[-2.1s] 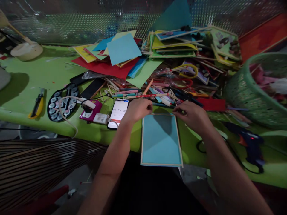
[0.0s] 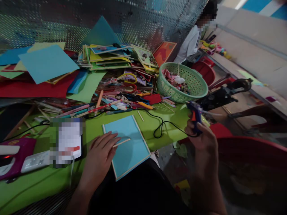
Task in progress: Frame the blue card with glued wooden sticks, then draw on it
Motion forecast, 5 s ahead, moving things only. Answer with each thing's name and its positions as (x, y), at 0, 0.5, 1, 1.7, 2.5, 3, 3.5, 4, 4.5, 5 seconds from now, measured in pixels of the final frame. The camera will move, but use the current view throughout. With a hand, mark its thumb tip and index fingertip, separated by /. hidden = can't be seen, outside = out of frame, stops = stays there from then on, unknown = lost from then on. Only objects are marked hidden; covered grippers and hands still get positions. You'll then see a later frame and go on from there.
thin wooden stick: (120, 143) (129, 150) (131, 151) (132, 152) (135, 154) stops
dark blue hot glue gun: (196, 113) (189, 115) (174, 115) (163, 123) (132, 126) (129, 125) (129, 125) (129, 125) (130, 125) (133, 124)
left hand: (115, 145)/(121, 139) (118, 150)/(128, 143) (120, 150)/(127, 142) (122, 151)/(128, 142) (124, 156)/(128, 146) stops
right hand: (194, 123)/(191, 121) (180, 126)/(183, 122) (173, 125)/(173, 123) (159, 130)/(160, 131) (129, 133)/(132, 133) (126, 132)/(133, 135) (125, 132)/(136, 136) (126, 132)/(137, 136) (127, 131)/(136, 134) (130, 131)/(139, 135)

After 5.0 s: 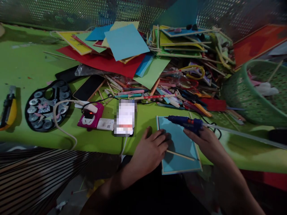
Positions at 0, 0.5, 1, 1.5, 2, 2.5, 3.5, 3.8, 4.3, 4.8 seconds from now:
dark blue hot glue gun: (188, 124) (190, 124) (192, 124) (191, 124) (190, 124) (192, 124) (197, 124) (200, 125) (201, 125) (204, 125)

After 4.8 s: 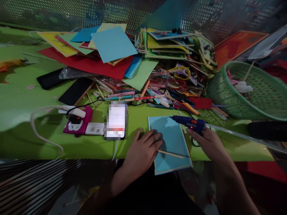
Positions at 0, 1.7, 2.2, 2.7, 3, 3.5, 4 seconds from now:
dark blue hot glue gun: (192, 124) (191, 124) (193, 124) (194, 123) (198, 123) stops
right hand: (186, 129)/(195, 139) (186, 129)/(190, 135) (187, 128)/(192, 136) (189, 128)/(195, 137) stops

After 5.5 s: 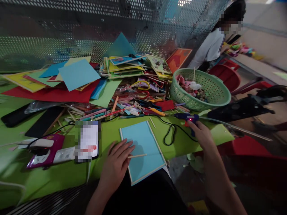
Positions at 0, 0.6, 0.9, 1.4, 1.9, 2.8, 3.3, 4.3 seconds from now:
thin wooden stick: (136, 156) (141, 137) (139, 140) (133, 129) (132, 128) (134, 127) stops
left hand: (128, 155)/(136, 147) (133, 140)/(133, 141) (136, 141)/(135, 141) (126, 143)/(128, 142) (128, 143)/(129, 139) (128, 142)/(128, 132) stops
right hand: (186, 120)/(190, 126) (172, 134)/(166, 130) (145, 139)/(141, 139) (143, 124)/(142, 125) (139, 126)/(138, 127) (138, 125)/(137, 126) (154, 123)/(150, 123) (149, 129)/(145, 124)

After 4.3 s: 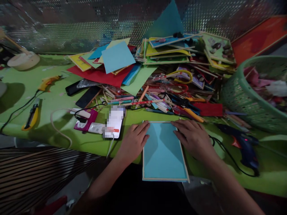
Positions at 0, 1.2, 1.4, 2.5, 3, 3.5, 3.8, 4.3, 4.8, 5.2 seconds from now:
blue card with wooden stick border: (164, 150) (164, 150) (164, 150) (164, 150) (164, 150) (164, 150) (161, 150) (162, 148) (167, 142) (166, 144)
thin wooden stick: (161, 122) (161, 122) (161, 122) (161, 122) (161, 122) (161, 122) (153, 123) (147, 123) (143, 131) (143, 132)
left hand: (149, 135)/(151, 125) (146, 132)/(147, 121) (145, 131)/(145, 120) (139, 126)/(142, 119) (138, 125)/(141, 118) (136, 125)/(140, 115) (134, 125)/(137, 115) (134, 127)/(134, 115) (136, 137)/(140, 128) (141, 147)/(143, 137)
right hand: (176, 129)/(172, 123) (174, 129)/(171, 119) (175, 128)/(172, 121) (190, 137)/(184, 128) (192, 136)/(190, 129) (195, 140)/(191, 132) (203, 159)/(196, 150) (192, 153)/(187, 148) (194, 131)/(190, 128) (191, 140)/(189, 136)

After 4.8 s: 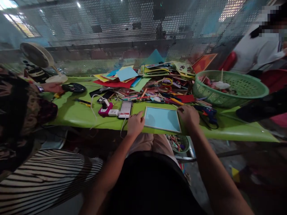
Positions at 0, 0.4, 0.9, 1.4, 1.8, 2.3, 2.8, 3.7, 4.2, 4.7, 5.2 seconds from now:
left hand: (141, 117)/(143, 112) (145, 122)/(146, 116) (146, 123)/(144, 115) (144, 123)/(145, 115) (146, 119)/(149, 115) (149, 123)/(152, 116) (152, 124)/(153, 121) (153, 128)/(155, 119) (152, 126)/(154, 118) (153, 129)/(154, 119) (151, 127)/(153, 118)
right hand: (179, 110)/(177, 110) (178, 115)/(177, 116) (179, 114)/(178, 112) (181, 114)/(179, 114) (183, 114)/(181, 114) (183, 113)/(181, 112) (181, 111)/(177, 105) (164, 102)/(163, 102) (150, 95)/(147, 95) (144, 90)/(146, 93) (157, 87)/(156, 89)

